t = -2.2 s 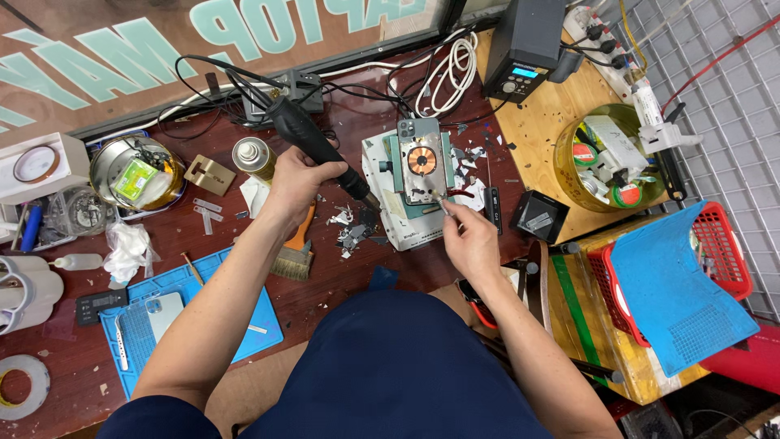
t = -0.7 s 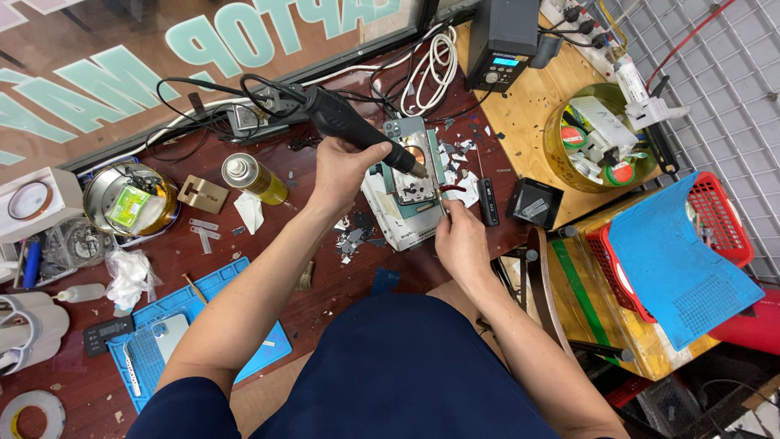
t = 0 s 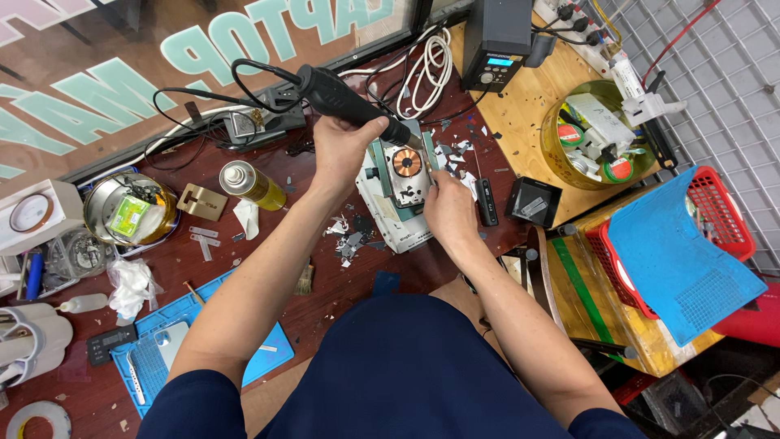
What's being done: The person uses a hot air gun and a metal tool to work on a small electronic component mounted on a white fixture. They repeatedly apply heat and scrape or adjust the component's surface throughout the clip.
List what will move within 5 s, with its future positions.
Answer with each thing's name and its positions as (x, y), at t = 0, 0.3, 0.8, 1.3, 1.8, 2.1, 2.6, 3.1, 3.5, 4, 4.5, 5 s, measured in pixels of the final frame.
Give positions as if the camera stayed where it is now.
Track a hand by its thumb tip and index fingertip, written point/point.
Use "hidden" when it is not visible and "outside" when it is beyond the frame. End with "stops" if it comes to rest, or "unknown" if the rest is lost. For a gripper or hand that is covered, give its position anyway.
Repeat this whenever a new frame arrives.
black hot air gun: (353, 107) (343, 104) (344, 103) (346, 103) (343, 105) (344, 102) (344, 101) (342, 102) (344, 102) (346, 94) (328, 88) (338, 94)
thin metal scraper tool: (429, 171) (427, 164) (425, 162) (426, 159) (424, 162) (425, 162) (423, 158) (425, 156) (421, 151) (419, 147) (436, 157) (426, 152)
left hand: (383, 121)/(373, 111) (373, 117)/(362, 108) (375, 117)/(365, 112) (375, 117)/(365, 109) (373, 118)/(363, 111) (374, 114)/(363, 108) (374, 114)/(364, 109) (371, 114)/(361, 109) (374, 116)/(362, 109) (376, 105)/(366, 100) (363, 98)/(352, 94) (369, 106)/(359, 103)
right hand: (435, 188)/(434, 174) (431, 181)/(431, 167) (431, 179)/(431, 165) (433, 176)/(430, 166) (427, 177)/(427, 161) (427, 176)/(426, 161) (428, 173)/(427, 160) (429, 165)/(425, 153) (427, 163)/(423, 149) (423, 164)/(420, 153) (432, 162)/(430, 152) (432, 164)/(430, 154)

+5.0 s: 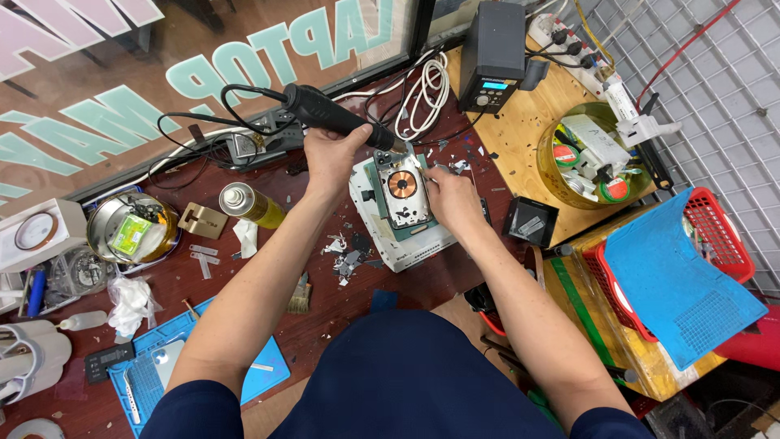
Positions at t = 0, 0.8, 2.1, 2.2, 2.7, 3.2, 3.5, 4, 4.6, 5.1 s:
black hot air gun: (336, 117) (341, 117) (334, 118) (335, 118) (317, 115) (297, 132) (296, 139) (305, 127) (309, 127) (315, 124)
thin metal scraper tool: (423, 172) (416, 163) (419, 164) (418, 164) (443, 157) (421, 162) (409, 159) (408, 154) (410, 164) (409, 167)
left hand: (367, 128)/(357, 125) (369, 127)/(359, 124) (363, 128)/(353, 127) (363, 127)/(353, 125) (347, 121)/(336, 119) (329, 133)/(316, 133) (330, 142)/(320, 141) (339, 134)/(327, 132) (342, 134)/(329, 130) (349, 135)/(336, 130)
right hand: (429, 184)/(427, 174) (424, 174)/(420, 168) (434, 178)/(426, 166) (428, 173)/(424, 167) (444, 162)/(441, 154) (431, 170)/(427, 162) (421, 163)/(416, 157) (424, 154)/(416, 151) (424, 168)/(419, 164) (422, 175)/(419, 170)

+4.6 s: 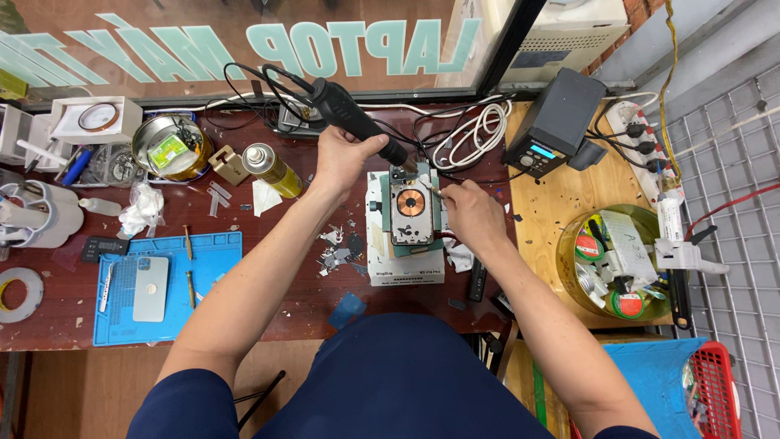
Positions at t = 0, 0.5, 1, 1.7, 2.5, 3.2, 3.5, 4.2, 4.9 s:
right hand: (447, 201)/(444, 195) (443, 207)/(443, 200) (439, 205)/(438, 199) (442, 205)/(443, 199) (448, 196)/(444, 194) (442, 206)/(439, 197) (437, 209)/(436, 198) (431, 207)/(431, 198) (436, 202)/(431, 195)

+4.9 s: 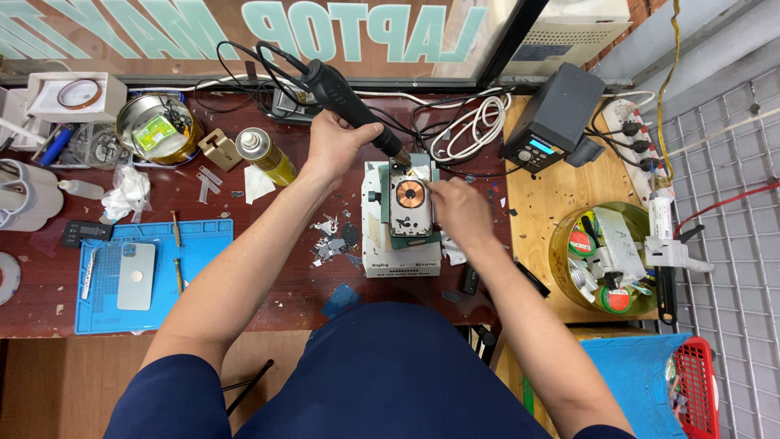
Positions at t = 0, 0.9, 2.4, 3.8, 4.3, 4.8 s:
black hot air gun: (351, 107) (339, 104) (328, 111) (329, 113) (328, 109) (294, 123)
thin metal scraper tool: (427, 184) (427, 182) (429, 176) (448, 177) (471, 182) (421, 143)
left hand: (377, 129)/(366, 119) (367, 123)/(355, 117) (359, 127)/(349, 127) (358, 126)/(348, 126) (358, 123)/(344, 117) (323, 136)/(313, 124)
right hand: (432, 194)/(428, 186) (437, 191)/(436, 182) (442, 186)/(439, 177) (452, 189)/(449, 176) (458, 190)/(457, 189) (418, 154)/(424, 157)

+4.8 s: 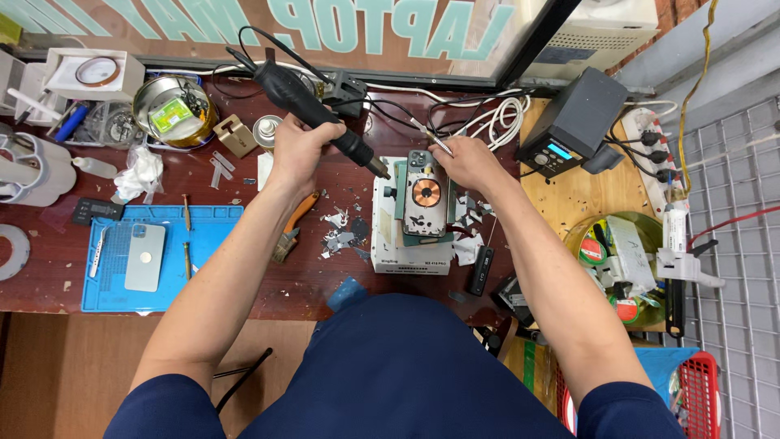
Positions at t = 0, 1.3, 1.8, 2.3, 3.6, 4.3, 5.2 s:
black hot air gun: (312, 113) (313, 129) (375, 103) (407, 98) (399, 98) stops
thin metal scraper tool: (436, 140) (483, 198) (460, 196) (454, 197) (466, 197) (450, 194) (450, 186)
left hand: (340, 128)/(331, 115) (342, 143)/(330, 135) (396, 119)/(389, 105) (427, 121)/(423, 108) (419, 121)/(413, 108) (417, 121)/(412, 110) (419, 124)/(413, 115)
right hand: (433, 151)/(438, 155) (480, 213)/(479, 218) (461, 206)/(463, 190) (453, 208)/(455, 194) (464, 207)/(469, 194) (447, 203)/(452, 190) (451, 202)/(451, 192)

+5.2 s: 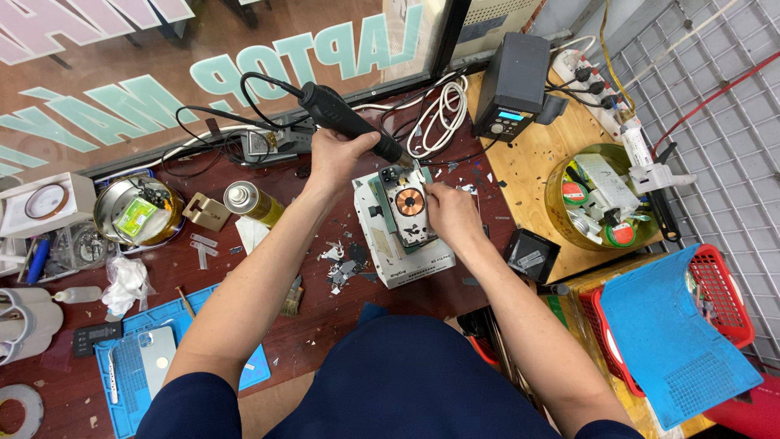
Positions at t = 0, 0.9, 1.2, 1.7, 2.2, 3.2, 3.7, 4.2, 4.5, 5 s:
black hot air gun: (349, 122) (332, 120) (334, 124) (341, 126) (347, 124) (345, 124) (336, 119) (345, 121) stops
left hand: (375, 138)/(366, 132) (358, 133)/(350, 127) (359, 139)/(351, 134) (367, 140)/(358, 134) (371, 139)/(364, 136) (371, 137)/(361, 131) (363, 133)/(353, 127) (372, 133)/(362, 127) stops

